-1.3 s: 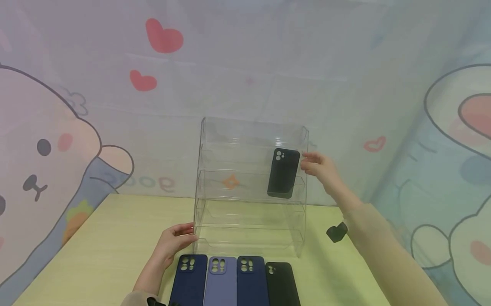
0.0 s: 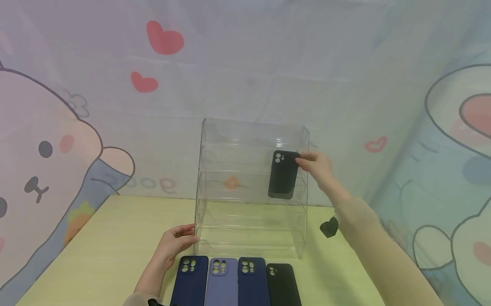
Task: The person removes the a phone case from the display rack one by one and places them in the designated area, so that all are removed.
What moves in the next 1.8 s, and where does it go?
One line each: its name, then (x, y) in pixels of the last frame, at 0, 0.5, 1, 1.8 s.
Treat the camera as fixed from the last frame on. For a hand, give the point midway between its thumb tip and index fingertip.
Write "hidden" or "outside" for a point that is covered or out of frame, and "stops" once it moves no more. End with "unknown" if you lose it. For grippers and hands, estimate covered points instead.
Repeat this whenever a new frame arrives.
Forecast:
black phone case: (284, 175) (284, 174) (286, 168) (296, 174)
right hand: (294, 157) (294, 157) (295, 153) (306, 155)

